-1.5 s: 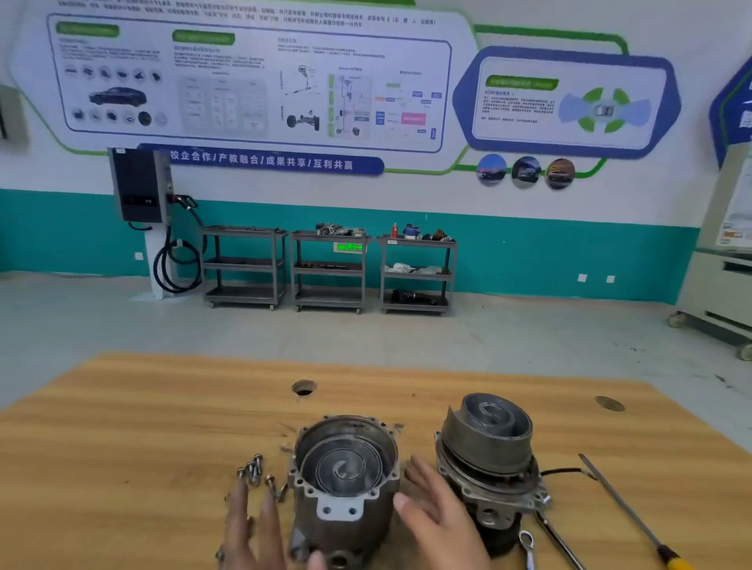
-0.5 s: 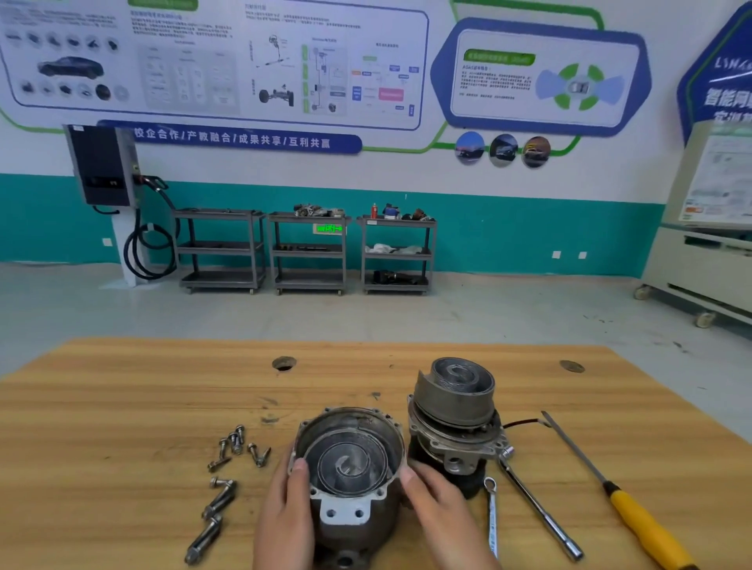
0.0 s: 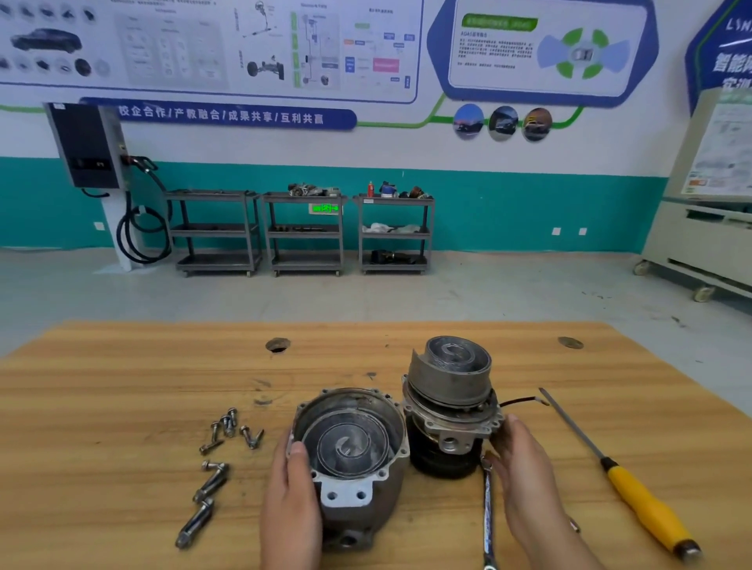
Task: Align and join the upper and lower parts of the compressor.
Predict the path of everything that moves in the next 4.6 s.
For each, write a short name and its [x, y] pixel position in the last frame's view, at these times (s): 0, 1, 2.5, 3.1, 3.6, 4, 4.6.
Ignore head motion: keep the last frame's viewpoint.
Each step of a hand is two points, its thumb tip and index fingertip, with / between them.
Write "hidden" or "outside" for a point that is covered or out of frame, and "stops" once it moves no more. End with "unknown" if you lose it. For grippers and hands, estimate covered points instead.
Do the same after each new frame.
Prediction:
compressor half with black pulley and wire: [450, 404] [445, 400] [386, 360] [392, 359] [396, 356] [391, 357] [388, 352]
left hand: [291, 436]/[287, 419] [341, 346]/[356, 367] [338, 351]/[359, 364] [338, 353]/[360, 367] [346, 344]/[363, 352] [340, 345]/[358, 355] [337, 339]/[356, 353]
right hand: [502, 412]/[487, 408] [483, 391]/[466, 387] [421, 353]/[402, 355] [417, 386]/[422, 380] [456, 378]/[448, 358] [445, 400]/[431, 375] [417, 415]/[400, 394]

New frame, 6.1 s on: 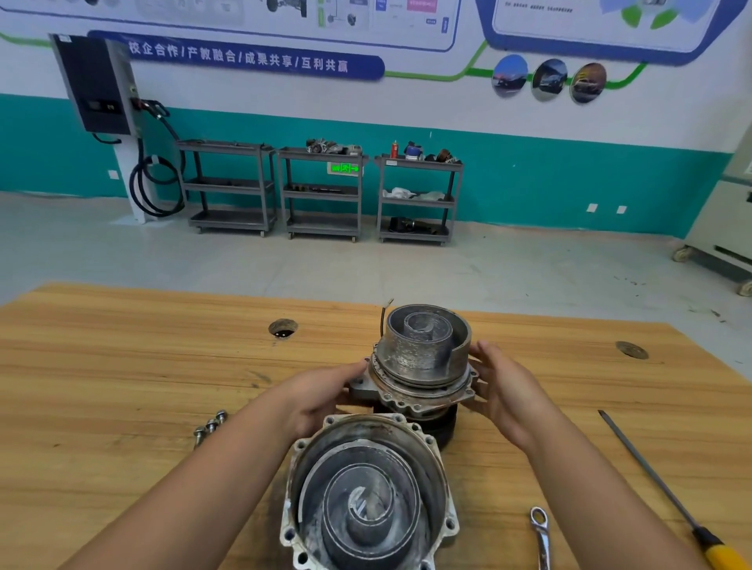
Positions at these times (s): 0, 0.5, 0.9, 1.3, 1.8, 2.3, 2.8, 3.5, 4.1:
compressor half with black pulley and wire: [419, 371] [431, 376] [432, 373] [433, 362] [385, 373] [379, 392] [377, 419] [370, 426] [371, 411]
left hand: [369, 365]/[381, 387] [376, 352]/[389, 374] [378, 361]/[391, 389] [377, 336]/[385, 350] [314, 369]/[346, 366] [308, 399]/[320, 347] [292, 428]/[309, 357] [291, 367]/[336, 385] [312, 399]/[339, 380]
right hand: [473, 343]/[449, 345] [475, 375]/[457, 373] [474, 347]/[441, 358] [482, 341]/[440, 336] [444, 347]/[405, 335] [423, 372]/[412, 330] [417, 318]/[379, 326] [410, 329]/[371, 346] [407, 348]/[376, 333]

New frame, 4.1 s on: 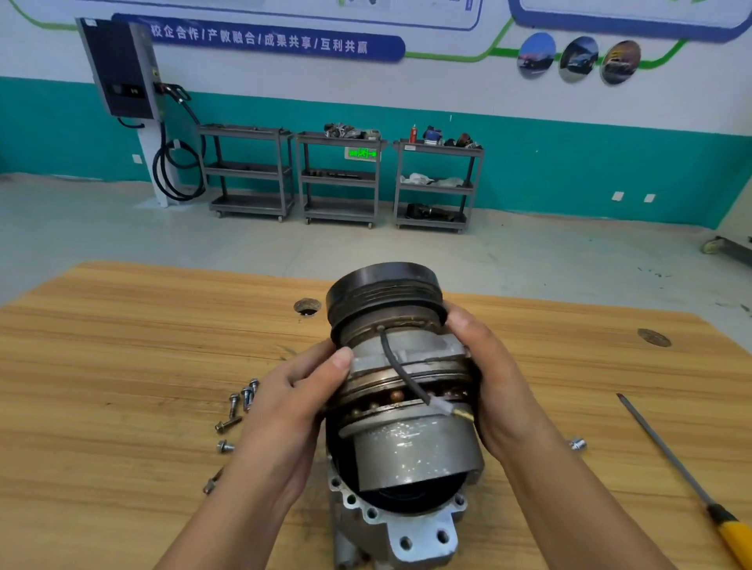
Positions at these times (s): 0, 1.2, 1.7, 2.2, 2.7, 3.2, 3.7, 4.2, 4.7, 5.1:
compressor half with black pulley and wire: [402, 376] [416, 389] [417, 402] [419, 402] [423, 407] [433, 409] [413, 404] [423, 404] [433, 402] [435, 405]
left hand: [350, 361]/[371, 348] [382, 411]/[356, 315] [382, 443]/[362, 342] [385, 451]/[366, 353] [421, 498]/[397, 371] [421, 472]/[412, 346] [406, 473]/[392, 362] [428, 454]/[397, 326] [409, 425]/[404, 327] [422, 440]/[417, 349]
right hand: [437, 318]/[405, 307] [454, 385]/[460, 288] [452, 413]/[467, 292] [448, 417]/[470, 294] [451, 415]/[450, 329] [437, 479]/[435, 333] [414, 460]/[419, 326] [448, 474]/[438, 324] [451, 409]/[469, 338] [464, 413]/[482, 343]

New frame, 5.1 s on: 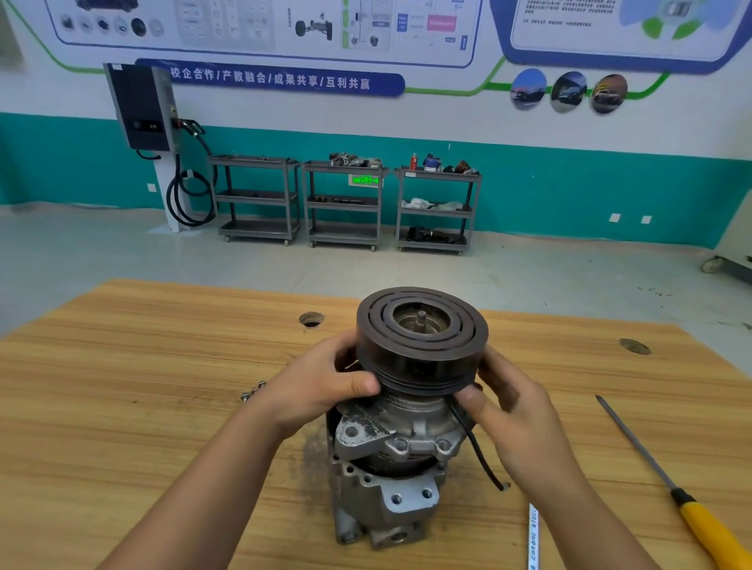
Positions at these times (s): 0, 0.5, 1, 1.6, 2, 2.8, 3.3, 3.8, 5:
compressor half with black pulley and wire: [412, 380] [408, 379] [406, 380] [398, 379] [397, 381] [396, 376] [405, 372] stops
left hand: [394, 392]/[400, 339] [384, 372]/[391, 333] [388, 391]/[385, 329] [382, 390]/[379, 337] [376, 381]/[377, 338] [373, 397]/[387, 346] [406, 395]/[380, 327] [385, 378]/[393, 335] [406, 397]/[373, 325]
right hand: [437, 388]/[453, 333] [416, 415]/[408, 319] [414, 424]/[424, 343] [398, 418]/[408, 348] [399, 411]/[411, 351] [370, 413]/[410, 348] [426, 399]/[409, 342] [375, 399]/[400, 368] [401, 386]/[426, 353]

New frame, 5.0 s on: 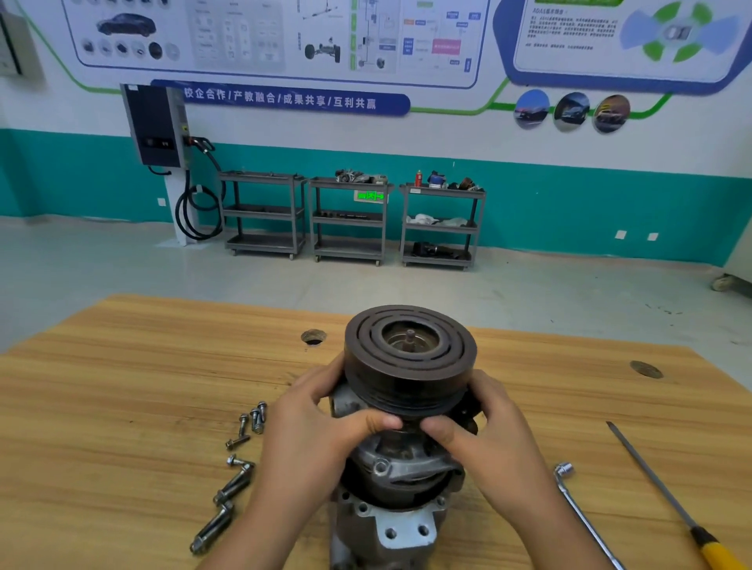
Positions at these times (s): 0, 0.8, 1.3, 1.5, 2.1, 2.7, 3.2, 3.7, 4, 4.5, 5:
grey metal compressor housing with fixed scroll: [389, 529] [389, 529] [389, 529] [389, 529] [406, 537] [396, 541] [401, 534] [394, 529] [394, 531] [393, 527] [385, 525]
compressor half with black pulley and wire: [407, 400] [388, 403] [417, 408] [421, 407] [416, 410] [415, 411] [412, 410] [404, 416] [403, 419] [402, 415] [402, 412]
left hand: [407, 428]/[374, 349] [370, 411]/[362, 363] [361, 432]/[387, 387] [414, 488]/[384, 389] outside/[312, 410] outside/[365, 451] [422, 561]/[365, 440] [382, 544]/[343, 412] [385, 534]/[343, 418] [374, 554]/[352, 403] [375, 530]/[358, 391]
right hand: [402, 414]/[428, 379] [349, 418]/[412, 378] [438, 408]/[418, 358] [446, 391]/[419, 355] [379, 434]/[422, 361] [367, 462]/[436, 371] [398, 485]/[424, 380] [447, 463]/[447, 341] [425, 478]/[416, 366] [419, 442]/[428, 372] [414, 535]/[429, 391]

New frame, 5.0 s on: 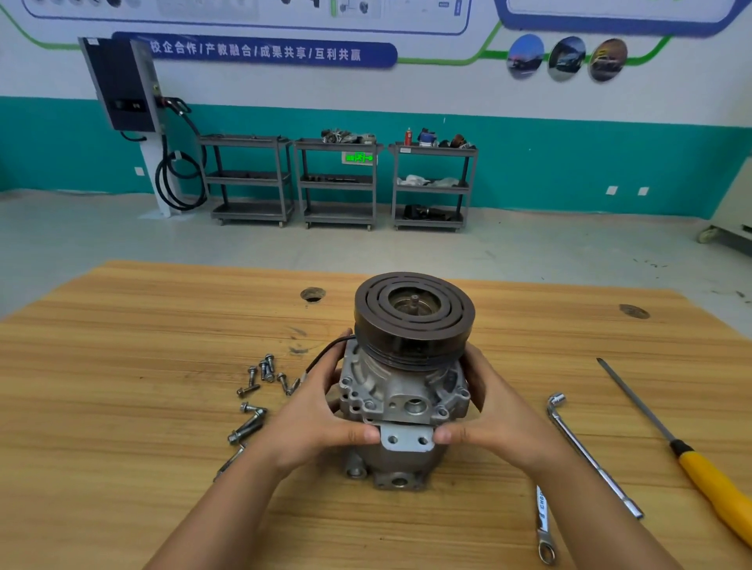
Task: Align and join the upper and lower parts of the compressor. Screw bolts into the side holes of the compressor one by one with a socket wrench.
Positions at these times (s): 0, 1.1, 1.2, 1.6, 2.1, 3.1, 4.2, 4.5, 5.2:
grey metal compressor housing with fixed scroll: [397, 447] [399, 451] [399, 451] [399, 451] [399, 451] [399, 451] [409, 456] [409, 457] [403, 465]
left hand: [390, 449]/[365, 333] [376, 355]/[389, 341] [378, 356]/[391, 341] [377, 351]/[388, 339] [379, 353]/[386, 333] [377, 359]/[383, 341] [382, 370]/[361, 335] [376, 373]/[345, 337] [266, 399]/[270, 390]
right hand: [426, 449]/[433, 331] [451, 356]/[425, 327] [449, 357]/[423, 327] [454, 350]/[425, 326] [461, 348]/[427, 323] [459, 353]/[433, 321] [463, 390]/[465, 346] [456, 385]/[454, 351] [430, 414]/[458, 365]

